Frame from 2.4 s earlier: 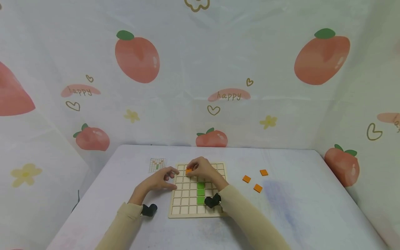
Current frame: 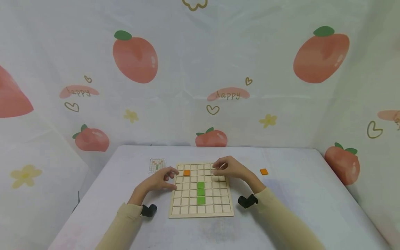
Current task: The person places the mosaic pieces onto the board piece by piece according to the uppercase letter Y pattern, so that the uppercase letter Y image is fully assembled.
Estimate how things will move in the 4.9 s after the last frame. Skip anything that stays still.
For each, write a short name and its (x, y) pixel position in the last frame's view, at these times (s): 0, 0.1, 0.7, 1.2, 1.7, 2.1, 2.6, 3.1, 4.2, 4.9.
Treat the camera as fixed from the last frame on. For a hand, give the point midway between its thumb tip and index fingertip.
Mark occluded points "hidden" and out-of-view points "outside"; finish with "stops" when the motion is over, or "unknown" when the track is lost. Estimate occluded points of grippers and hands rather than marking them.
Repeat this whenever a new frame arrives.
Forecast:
orange square tile: (246, 179) (246, 179) (246, 179) (247, 178) (247, 178) (247, 178) (245, 175) (238, 175) (208, 173) (197, 176)
right hand: (212, 172) (216, 172) (240, 175) (244, 180) (244, 181) (244, 180) (242, 178) (236, 177) (204, 176) (192, 179)

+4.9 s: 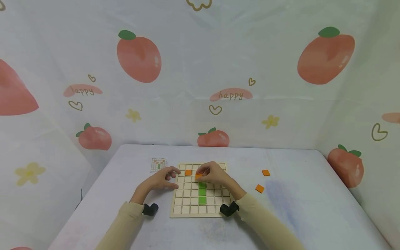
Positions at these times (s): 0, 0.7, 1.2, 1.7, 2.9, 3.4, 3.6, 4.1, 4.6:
right hand: (194, 179) (191, 180) (191, 180) (190, 181) (207, 177) (225, 178) (232, 179) (248, 184) (257, 186)

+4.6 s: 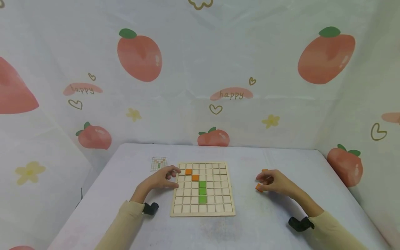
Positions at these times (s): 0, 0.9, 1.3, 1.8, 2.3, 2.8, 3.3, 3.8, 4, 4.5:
orange square tile: (260, 187) (260, 187) (259, 186) (255, 181) (245, 179) (234, 177) (224, 175) (215, 173) (214, 173) (210, 176)
right hand: (257, 185) (257, 191) (256, 189) (252, 184) (243, 182) (232, 180) (220, 179) (212, 176) (210, 176) (207, 178)

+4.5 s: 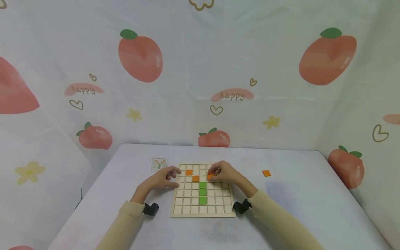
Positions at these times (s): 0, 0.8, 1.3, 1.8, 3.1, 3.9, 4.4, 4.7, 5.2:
orange square tile: (266, 173) (266, 173) (266, 173) (266, 173) (266, 173) (267, 173) (265, 172) (259, 170) (247, 169)
right hand: (207, 179) (206, 180) (214, 179) (233, 181) (263, 173) (264, 175) (263, 175) (258, 172) (246, 172)

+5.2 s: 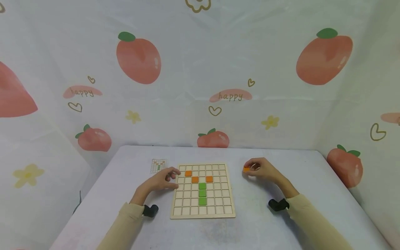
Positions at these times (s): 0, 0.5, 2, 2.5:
orange square tile: (246, 169) (232, 171) (216, 172) (216, 172)
right hand: (245, 173) (229, 175) (213, 174) (212, 174)

